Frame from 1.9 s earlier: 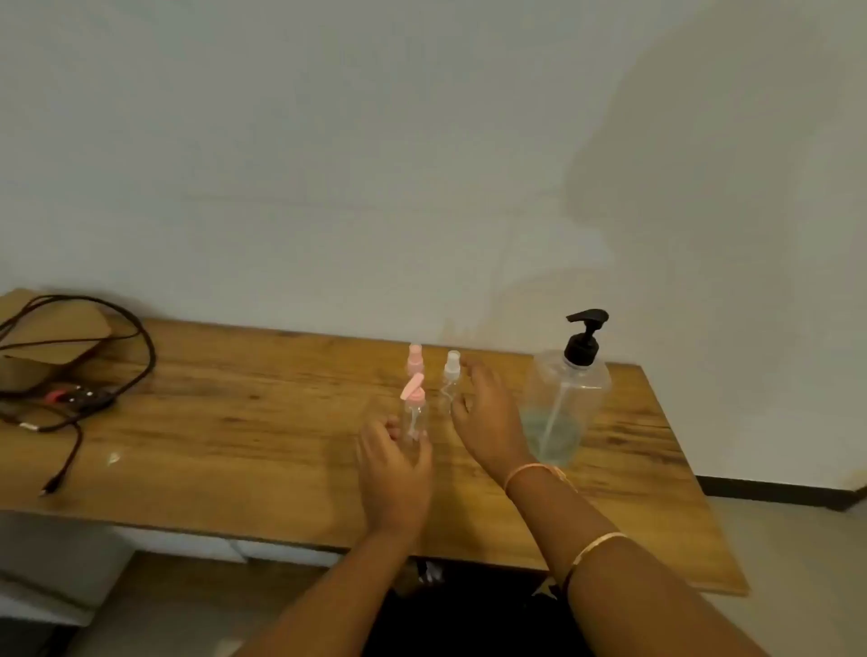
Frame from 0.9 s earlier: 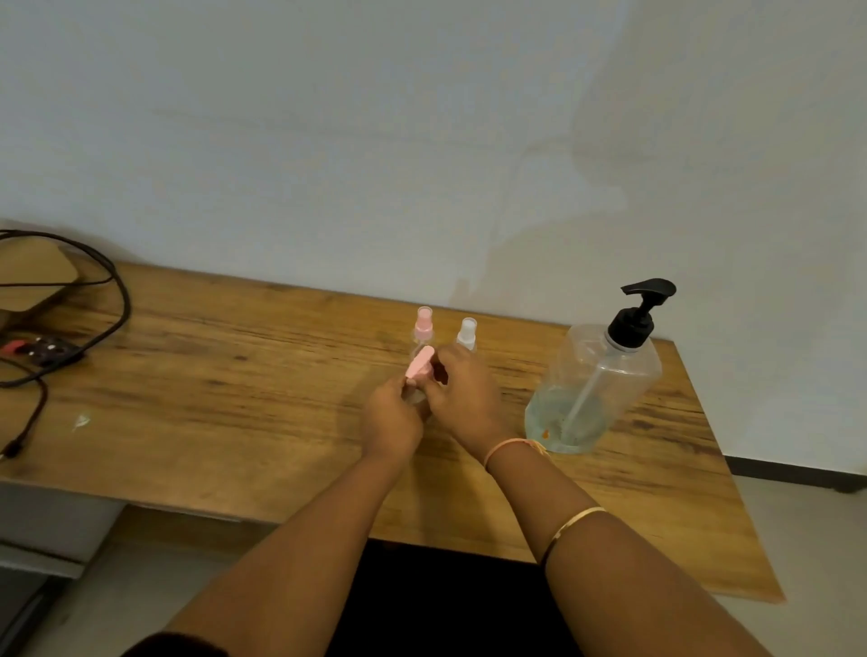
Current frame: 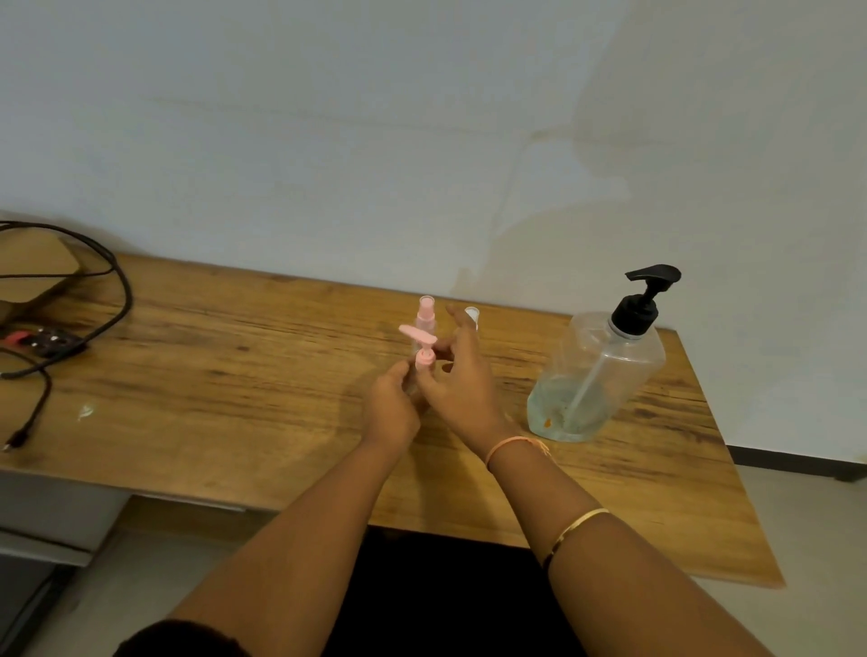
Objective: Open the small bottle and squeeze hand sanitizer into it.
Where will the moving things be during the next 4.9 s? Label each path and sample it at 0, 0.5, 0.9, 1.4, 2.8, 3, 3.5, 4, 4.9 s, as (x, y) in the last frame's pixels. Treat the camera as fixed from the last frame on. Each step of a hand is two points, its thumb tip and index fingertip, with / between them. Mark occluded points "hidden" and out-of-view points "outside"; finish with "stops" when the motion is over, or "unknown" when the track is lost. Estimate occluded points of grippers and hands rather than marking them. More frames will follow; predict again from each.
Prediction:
small clear plastic bottle: (415, 383) (413, 387) (415, 385) (422, 376) (461, 399) (466, 398) (478, 392) (534, 350) (578, 302)
pink pump cap with tube: (424, 352) (424, 360) (430, 350) (501, 320) (501, 409) (502, 404) (509, 417) (517, 420) (517, 420)
left hand: (420, 376)/(437, 369) (414, 382)/(430, 375) (417, 377)/(433, 373) (449, 387)/(428, 354) (482, 413)/(461, 382) (489, 411)/(469, 373) (501, 409)/(478, 368) (565, 363)/(530, 334) (607, 315)/(574, 264)
right hand: (417, 360)/(445, 301) (406, 364)/(434, 309) (416, 353)/(430, 307) (487, 318)/(515, 280) (496, 432)/(488, 415) (500, 423)/(491, 405) (521, 439)/(508, 412) (684, 293)/(689, 249) (653, 309)/(639, 275)

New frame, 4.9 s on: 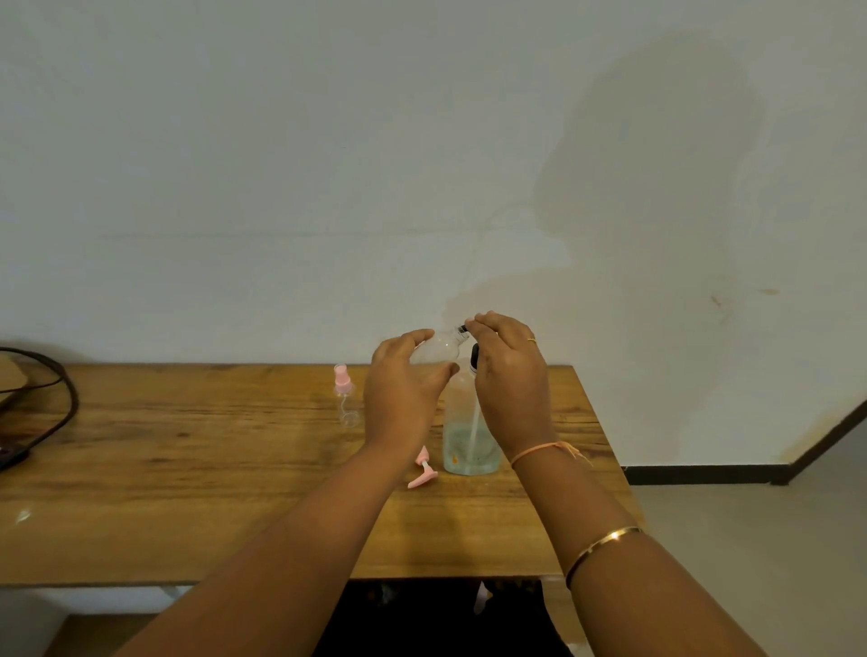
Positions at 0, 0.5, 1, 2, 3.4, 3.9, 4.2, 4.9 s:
left hand: (455, 358)/(428, 323) (439, 360)/(412, 330) (435, 358)/(409, 324) (439, 361)/(411, 326) (434, 363)/(408, 327) (438, 360)/(409, 322) (438, 366)/(412, 330) (432, 371)/(404, 334)

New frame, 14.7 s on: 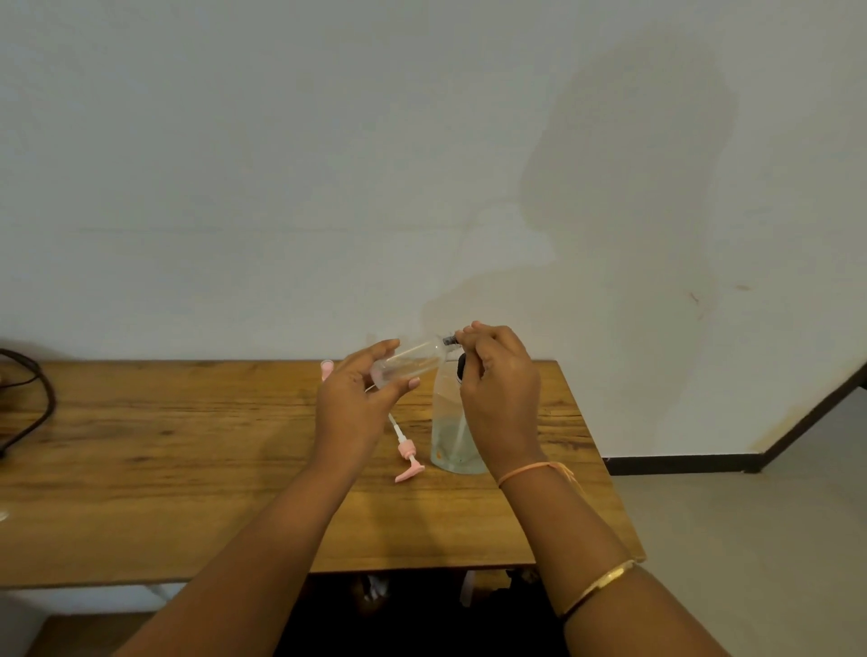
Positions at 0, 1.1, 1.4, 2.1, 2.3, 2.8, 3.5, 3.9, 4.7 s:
right hand: (474, 350)/(460, 331) (476, 363)/(464, 342) (476, 359)/(464, 339) (484, 359)/(472, 337) (482, 370)/(466, 349) (484, 358)/(469, 338) (484, 364)/(472, 346) (483, 357)/(472, 337) (483, 356)/(474, 339)

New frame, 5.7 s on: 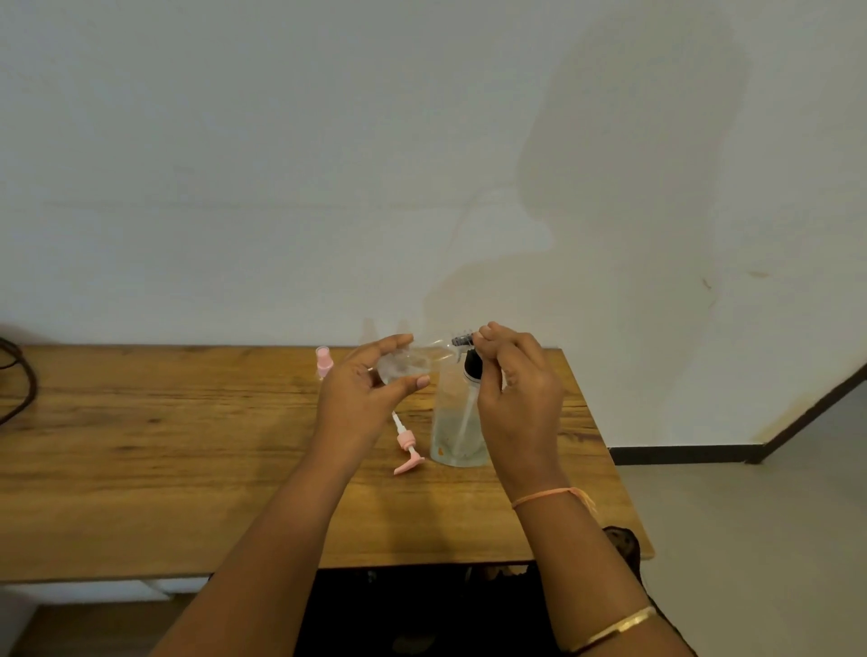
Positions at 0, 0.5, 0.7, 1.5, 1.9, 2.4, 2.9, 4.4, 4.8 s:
right hand: (488, 351)/(479, 335) (487, 347)/(478, 336) (486, 343)/(478, 330) (484, 347)/(473, 328) (486, 342)/(482, 323) (483, 346)/(476, 327) (478, 347)/(474, 329) (483, 342)/(478, 317) (481, 344)/(475, 320)

